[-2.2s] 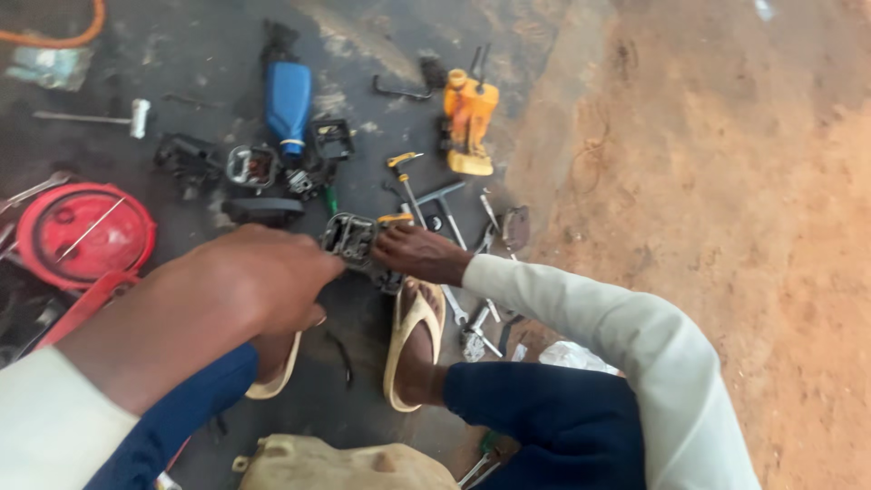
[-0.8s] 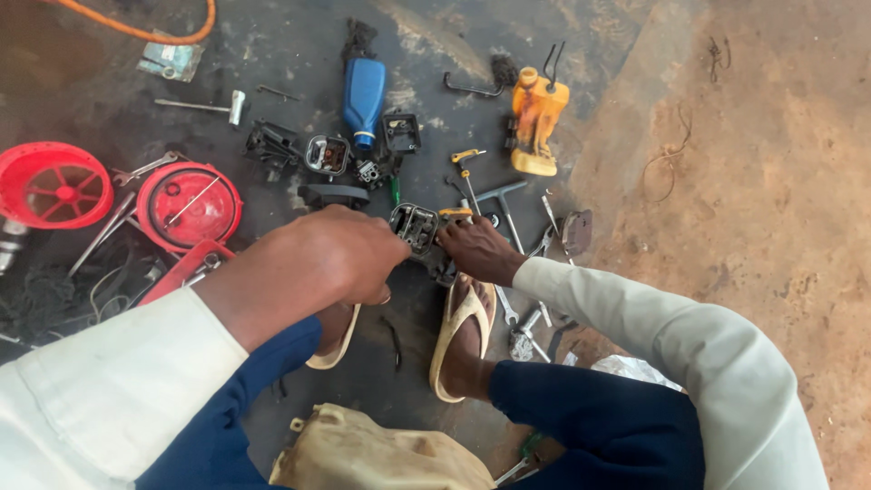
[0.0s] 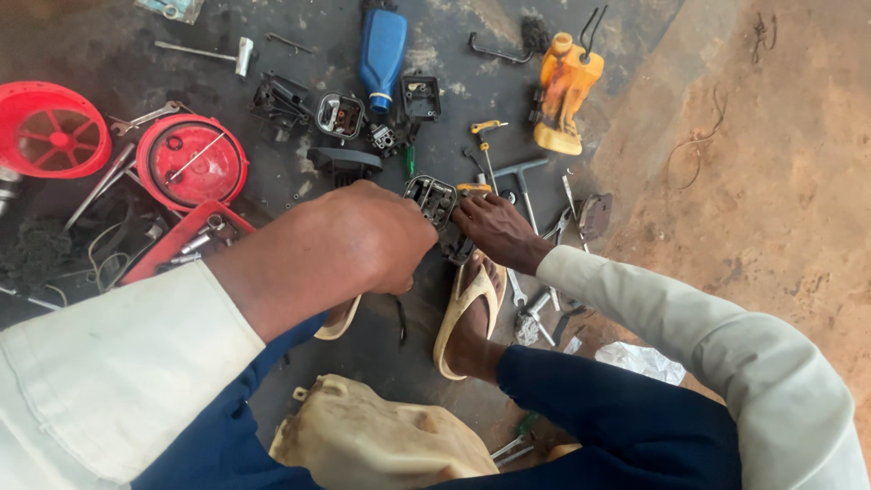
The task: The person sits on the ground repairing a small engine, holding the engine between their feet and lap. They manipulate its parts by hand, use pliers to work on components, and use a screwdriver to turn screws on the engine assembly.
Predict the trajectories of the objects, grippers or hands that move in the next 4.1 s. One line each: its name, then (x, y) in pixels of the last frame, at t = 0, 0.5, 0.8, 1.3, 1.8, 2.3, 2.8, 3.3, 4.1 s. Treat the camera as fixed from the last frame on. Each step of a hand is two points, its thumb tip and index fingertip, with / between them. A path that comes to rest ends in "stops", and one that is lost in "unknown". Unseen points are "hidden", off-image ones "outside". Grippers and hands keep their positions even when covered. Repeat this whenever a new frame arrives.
small engine block: (438, 211) (450, 203) (458, 210) (458, 210) (458, 210) (457, 214) (463, 222) stops
tubular metal socket: hidden hidden (500, 174) (500, 174) (500, 174) (532, 213) (484, 203) (464, 195) (471, 204)
left hand: (393, 279)/(391, 254) (408, 270)/(411, 234) (398, 213)/(404, 184) (337, 250)/(329, 219) (348, 240)/(337, 215) (443, 230)/(450, 175) (459, 253)/(470, 187) (461, 252)/(472, 186) (466, 248)/(468, 184)
right hand: (472, 229)/(463, 218) (471, 214)/(477, 205) (490, 198)/(494, 193) (599, 224)/(603, 222) (501, 204)/(502, 189) (532, 228)/(537, 219) (493, 239)/(497, 217) (484, 232)/(476, 209) (482, 229)/(489, 224)

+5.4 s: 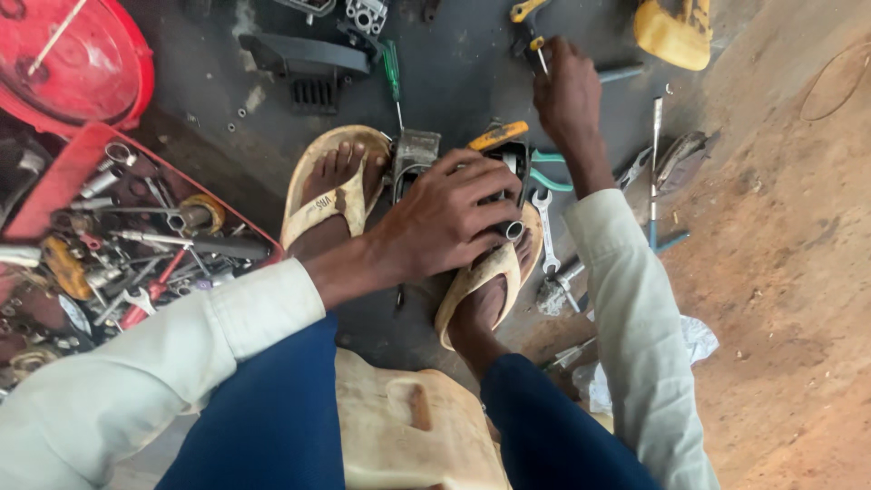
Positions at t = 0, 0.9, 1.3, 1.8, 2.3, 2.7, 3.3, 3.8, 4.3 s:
small engine block: (456, 174) (459, 185) (460, 184) (459, 184) (457, 182) (457, 180) (458, 180) (462, 187) (473, 194)
tubular metal socket: (509, 227) (502, 233) (500, 233) (499, 231) (499, 229) (493, 228) (491, 226) (489, 232) (489, 237)
yellow and black T-handle screwdriver: (536, 44) (746, 131) (699, 113) (584, 84) (541, 69) (573, 101) (577, 104) (600, 129) (612, 156)
left hand: (500, 240)/(510, 215) (492, 248)/(497, 218) (492, 248)/(496, 217) (490, 245)/(495, 216) (486, 240)/(496, 212) (478, 238)/(500, 174) (476, 234)/(471, 162) (471, 237)/(473, 168) (468, 238)/(480, 173)
right hand: (540, 70)/(547, 42) (726, 110)/(723, 107) (676, 101)/(671, 98) (558, 72)/(554, 90) (561, 53)/(549, 65) (576, 55)/(584, 76) (570, 110)/(594, 79) (586, 131)/(615, 110) (600, 153)/(628, 139)

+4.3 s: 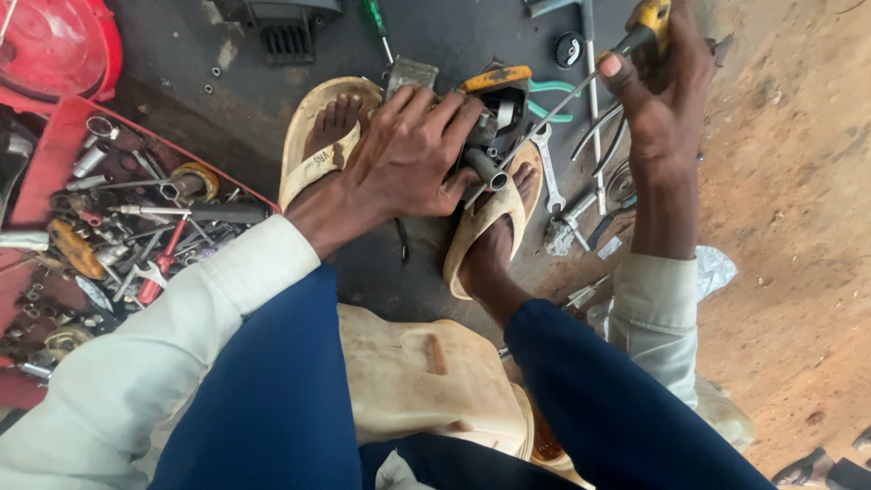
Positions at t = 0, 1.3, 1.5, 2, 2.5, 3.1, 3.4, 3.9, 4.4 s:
small engine block: (463, 120) (425, 88) (425, 88) (450, 122) (463, 119) (464, 115) (464, 127) stops
tubular metal socket: (486, 169) (549, 165) (548, 124) (377, 104) (451, 109) (430, 75) (418, 55) (405, 53) (407, 51)
yellow and black T-handle screwdriver: (610, 63) (564, 95) stops
left hand: (464, 174)/(470, 100) (533, 181)/(541, 149) (554, 143)/(567, 91) (413, 103)/(409, 85) (466, 149)/(479, 126) (481, 155)/(486, 140) (463, 138)/(453, 87) (459, 89)/(435, 86) (455, 87)/(431, 93)
right hand: (597, 61)/(628, 44) (574, 113)/(606, 92) (568, 143)/(577, 125) (506, 163)/(512, 146) (511, 161)/(505, 140) (498, 169)/(506, 150) (495, 155)/(502, 138) (501, 143)/(504, 104) (496, 146)/(507, 105)

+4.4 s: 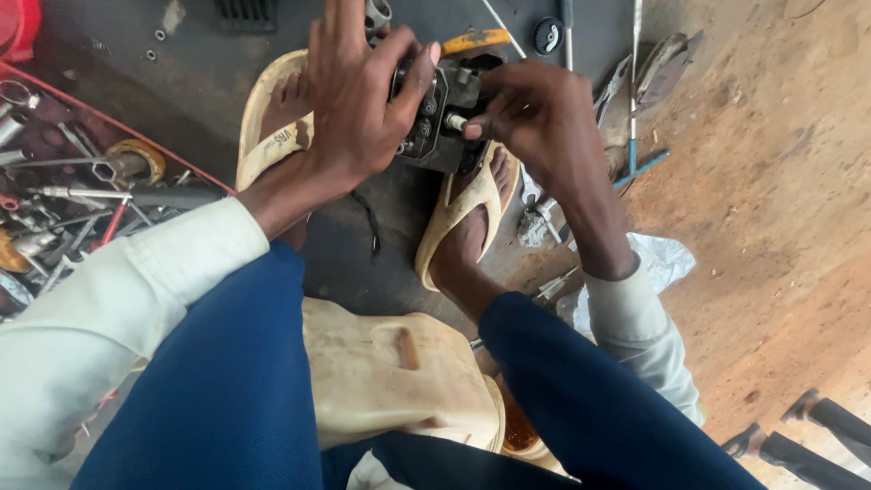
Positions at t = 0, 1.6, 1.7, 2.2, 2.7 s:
small engine block: (438, 112) (401, 93) (400, 88) (424, 103) (428, 105)
green-handled pliers: (525, 84) (525, 84) (516, 136) (478, 161) (532, 188)
left hand: (428, 58)/(402, 66) (373, 42)/(368, 19) (364, 53)/(363, 28) (408, 54)/(394, 57) (409, 56)/(395, 61)
right hand: (471, 127)/(483, 83) (492, 103)/(545, 61) (487, 144)/(548, 90) (486, 192)/(506, 163) (501, 172)/(525, 158)

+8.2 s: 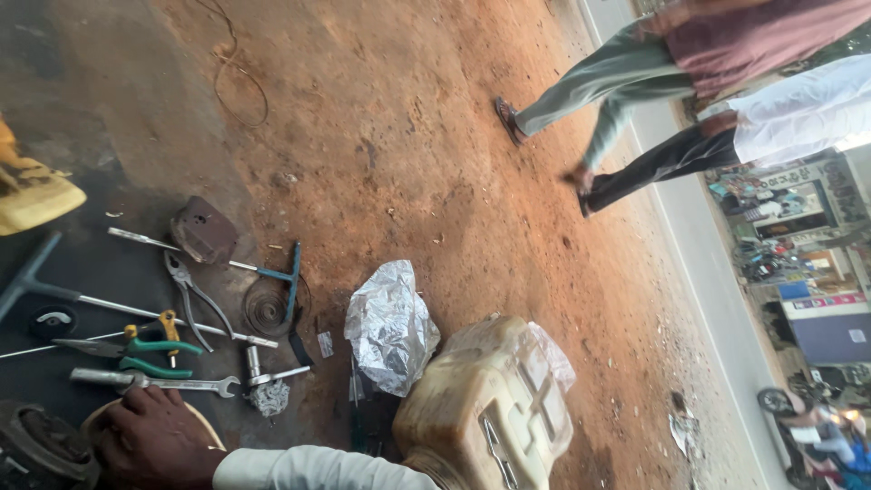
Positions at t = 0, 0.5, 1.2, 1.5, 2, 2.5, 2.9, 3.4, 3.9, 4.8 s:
right hand: (78, 445)/(103, 427) (88, 437)/(99, 424) (97, 433)/(104, 420) (97, 433)/(105, 420) (95, 434)/(93, 421) (92, 431)/(106, 420) (96, 432)/(107, 418) (93, 431)/(103, 419) stops

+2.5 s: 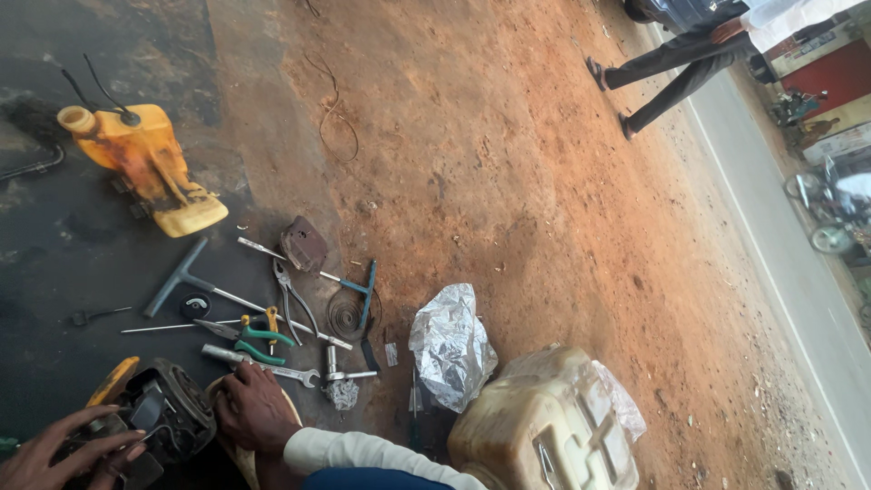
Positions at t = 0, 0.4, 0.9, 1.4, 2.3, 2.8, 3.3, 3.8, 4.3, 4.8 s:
left hand: (159, 461)/(191, 404) (149, 456)/(174, 412) (149, 453)/(149, 428) (146, 453)/(145, 430) (145, 452)/(141, 436) (143, 454)/(142, 437) (140, 452)/(142, 433) (149, 449)/(141, 433) (143, 450)/(136, 430) (142, 451)/(134, 432)

